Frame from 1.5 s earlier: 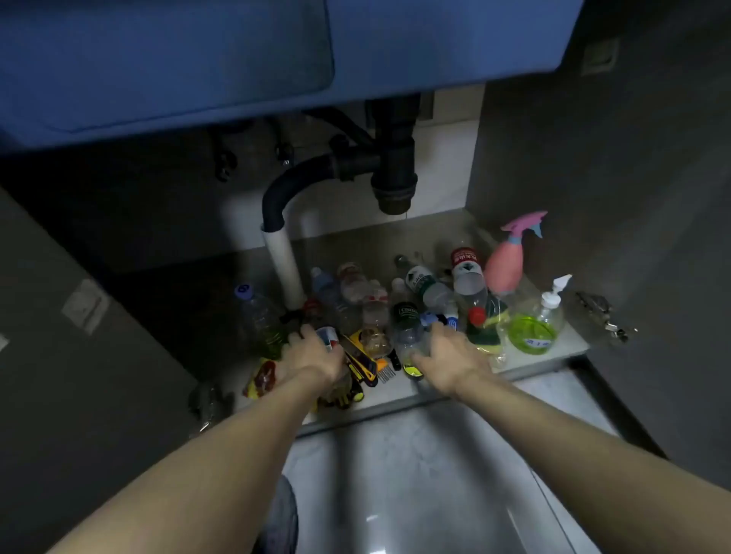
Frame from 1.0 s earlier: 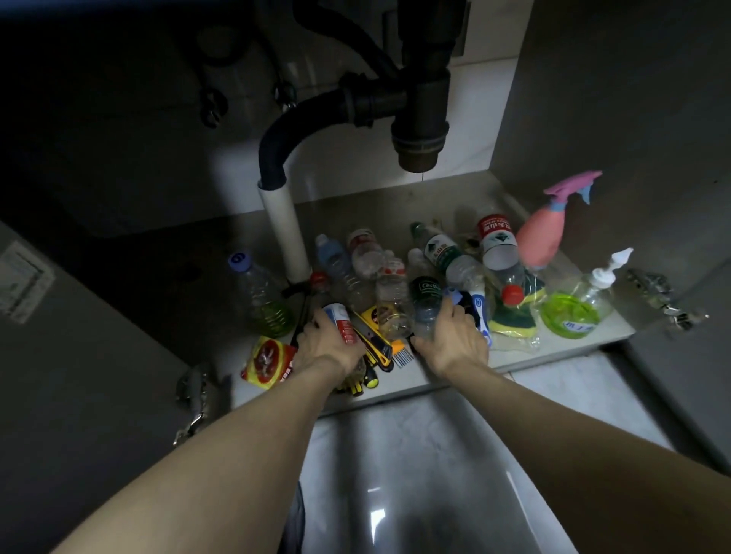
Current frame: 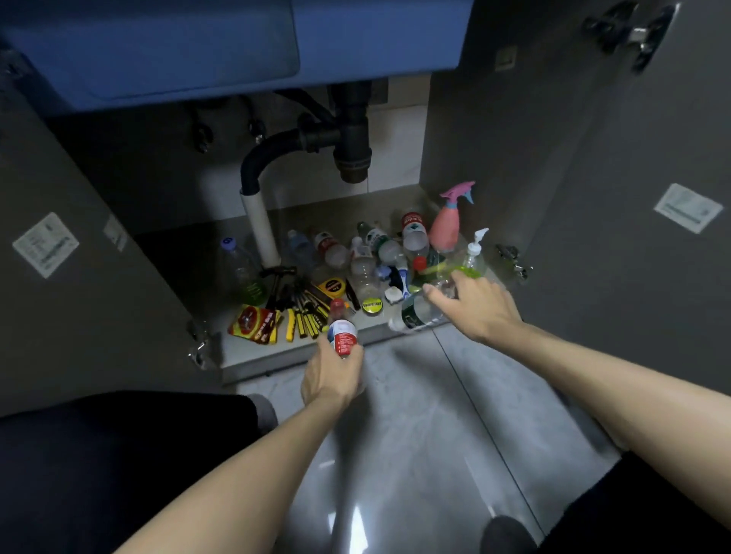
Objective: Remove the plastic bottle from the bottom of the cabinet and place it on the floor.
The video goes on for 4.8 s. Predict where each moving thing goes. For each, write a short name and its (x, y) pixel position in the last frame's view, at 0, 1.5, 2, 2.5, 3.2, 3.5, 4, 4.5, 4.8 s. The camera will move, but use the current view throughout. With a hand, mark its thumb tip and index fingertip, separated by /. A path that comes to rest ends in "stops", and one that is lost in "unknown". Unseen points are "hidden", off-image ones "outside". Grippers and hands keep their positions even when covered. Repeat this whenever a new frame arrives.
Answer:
red-capped bottle with landscape picture label: (343, 337) (394, 383) stops
white-capped bottle with dark green label: (420, 308) (444, 373) (442, 380) stops
purple-capped bottle of green liquid: (242, 272) (242, 272) (242, 272) (240, 265) (239, 253) (260, 241) (352, 319) (370, 371) (369, 370)
white-capped bottle with white and red label: (364, 270) (364, 270) (364, 270) (362, 265) (366, 262) (372, 259) (428, 302) (479, 383) (468, 389)
left hand: (356, 342)/(331, 336) (389, 391)/(372, 374) (305, 330)/(309, 334) (264, 272)/(229, 273) (260, 256)/(229, 251) (279, 243)/(248, 237) (372, 323)/(348, 307) (382, 385)/(364, 354) (383, 384)/(364, 354)
right hand: (426, 285)/(453, 290) (439, 407)/(456, 391) (381, 334)/(380, 326) (354, 279)/(375, 262) (358, 276)/(382, 267) (367, 265)/(389, 266) (441, 308)/(457, 305) (480, 403)/(504, 402) (469, 392)/(485, 393)

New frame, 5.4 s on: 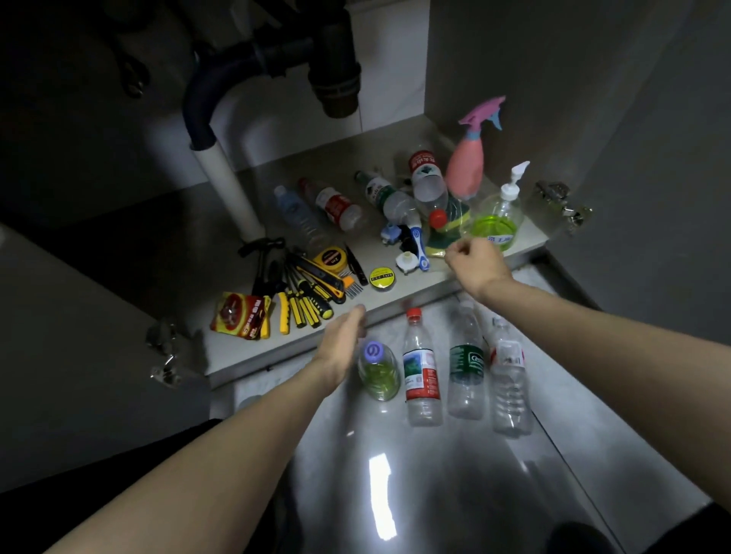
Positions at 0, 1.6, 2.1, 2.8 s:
red-capped bottle with red and white label: (335, 206) (337, 189) (324, 239) (326, 417)
red-capped bottle with red and white label: (428, 183) (440, 164) (450, 240) (465, 455)
left hand: (362, 310)/(368, 319) (360, 181)/(331, 181) (340, 253)/(316, 236) (350, 446)/(314, 421)
right hand: (448, 253)/(445, 256) (432, 184)/(456, 172) (447, 264)/(478, 250) (516, 502)/(493, 444)

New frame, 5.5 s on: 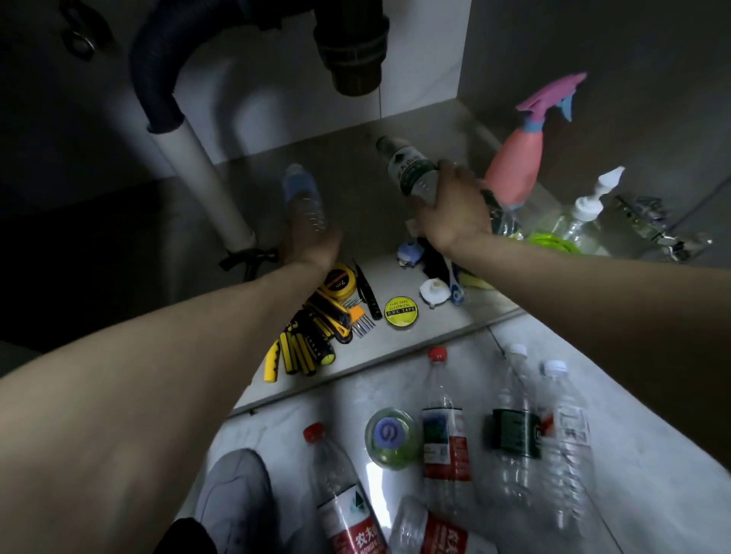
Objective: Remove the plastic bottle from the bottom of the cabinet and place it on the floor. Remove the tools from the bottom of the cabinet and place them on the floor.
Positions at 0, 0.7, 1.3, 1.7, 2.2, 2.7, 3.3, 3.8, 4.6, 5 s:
clear bottle with light blue label: (305, 203) (339, 288) (287, 526) outside (328, 533) (328, 543) stops
green-capped bottle with green and white label: (415, 174) (534, 347) (694, 530) (644, 552) (616, 538) outside stops
red and yellow blister pack: (200, 386) (200, 386) (200, 386) (200, 386) (200, 386) (200, 386) (200, 386) (223, 337) (256, 330) (393, 484)
yellow utility knife: (331, 306) (331, 306) (331, 306) (331, 306) (331, 306) (331, 306) (331, 306) (306, 299) (353, 256) (494, 479)
left hand: (335, 226)/(309, 202) (369, 361)/(322, 298) outside/(269, 547) outside outside outside/(314, 521) (229, 346)/(221, 336) (244, 339)/(196, 319) (250, 320)/(192, 305) (396, 494)/(356, 471)
right hand: (417, 197)/(437, 172) (603, 367)/(598, 337) outside outside outside (562, 535)/(579, 482) (349, 341)/(356, 328) (325, 309)/(344, 311) (353, 294)/(378, 282) (483, 505)/(498, 494)

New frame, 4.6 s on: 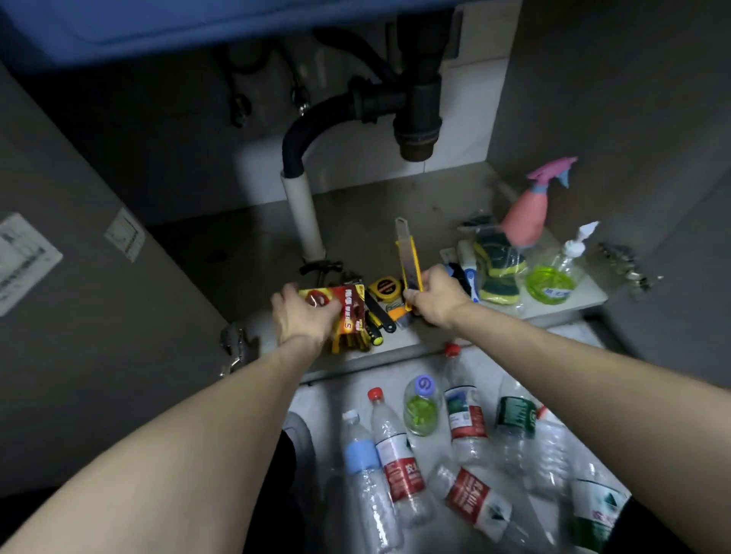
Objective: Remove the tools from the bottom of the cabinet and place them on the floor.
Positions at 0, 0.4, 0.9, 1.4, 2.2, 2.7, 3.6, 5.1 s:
red and yellow blister pack: (337, 308) (428, 414) outside outside outside stops
yellow utility knife: (409, 263) (480, 366) outside outside outside stops
black-handled claw hammer: (321, 276) (321, 276) (321, 276) (321, 276) (321, 276) (313, 300) (281, 290) (524, 484)
yellow-handled pliers: (328, 322) (328, 322) (328, 322) (328, 322) (328, 322) (328, 322) (326, 304) (682, 447)
left hand: (337, 299)/(297, 288) (430, 405)/(402, 397) outside outside (359, 348)/(353, 355) (305, 337)/(299, 332) (279, 316)/(277, 319) (466, 503)/(436, 498)
right hand: (405, 289)/(421, 284) (484, 411)/(494, 409) outside outside (444, 340)/(449, 354) (371, 327)/(372, 328) (309, 339)/(331, 298) (669, 443)/(665, 484)

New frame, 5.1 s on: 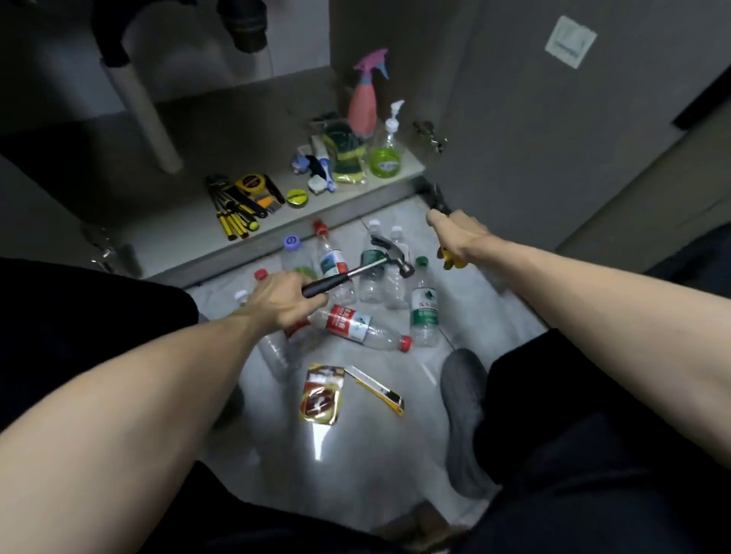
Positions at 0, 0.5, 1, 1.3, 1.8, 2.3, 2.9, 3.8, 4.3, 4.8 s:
black-handled claw hammer: (359, 271) (410, 410) (379, 446) (380, 447) (363, 444) stops
yellow-handled pliers: (445, 228) (467, 361) (432, 387) (432, 387) (432, 372) stops
yellow and black screwdriver: (225, 223) (225, 223) (225, 223) (225, 223) (225, 223) (220, 220) (214, 216) (233, 169) (408, 198) (421, 234)
screwdriver with thick black and yellow grip: (246, 216) (246, 216) (246, 216) (246, 216) (246, 216) (246, 216) (234, 208) (352, 189) (457, 269) (440, 286)
left hand: (325, 295)/(307, 303) (372, 419)/(353, 414) (350, 445)/(346, 435) (352, 443)/(349, 435) (338, 332)/(339, 344) (231, 217)/(232, 222) (220, 216)/(212, 230) (231, 181)/(222, 187) (402, 208)/(393, 209) (417, 239)/(406, 240)
right hand: (427, 215)/(436, 249) (445, 344)/(465, 376) (420, 381)/(433, 393) (432, 374)/(446, 373) (383, 300)/(384, 307) (293, 190)/(296, 196) (240, 213)/(243, 208) (338, 203)/(347, 206) (450, 286)/(462, 286) (432, 302)/(441, 306)

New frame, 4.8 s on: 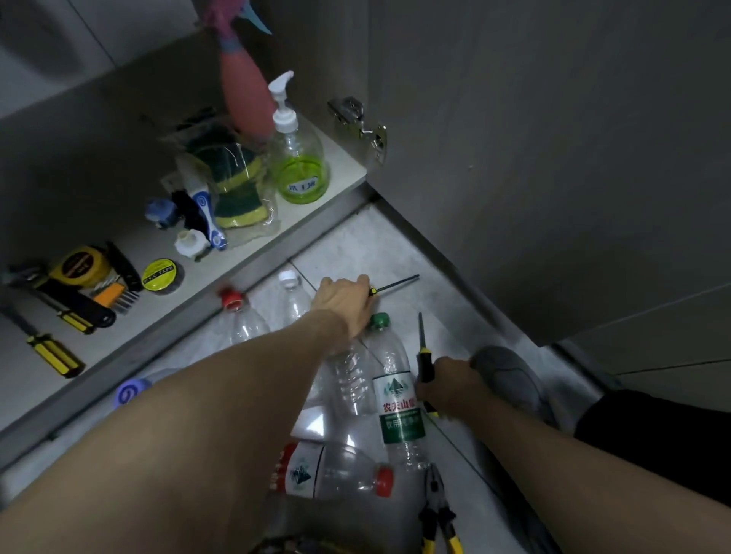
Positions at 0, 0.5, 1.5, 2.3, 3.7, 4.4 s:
yellow and black screwdriver: (378, 289) (371, 294) (298, 343) (298, 343) (298, 343) hidden
screwdriver with thick black and yellow grip: (425, 362) (419, 347) (395, 387) stops
yellow and black screwdriver: (48, 348) (48, 348) (48, 348) (20, 352) outside outside
small yellow and black screwdriver: (72, 318) (72, 318) hidden (71, 307) (335, 436) (335, 436)
left hand: (376, 291)/(360, 293) (357, 303)/(360, 290) (58, 305)/(63, 298) (27, 337)/(23, 354) outside (58, 315)/(61, 313)
right hand: (417, 385)/(431, 388) (415, 372)/(429, 362) (215, 275)/(205, 277) (62, 321)/(69, 300) (277, 417)/(285, 431) (120, 280)/(121, 288)

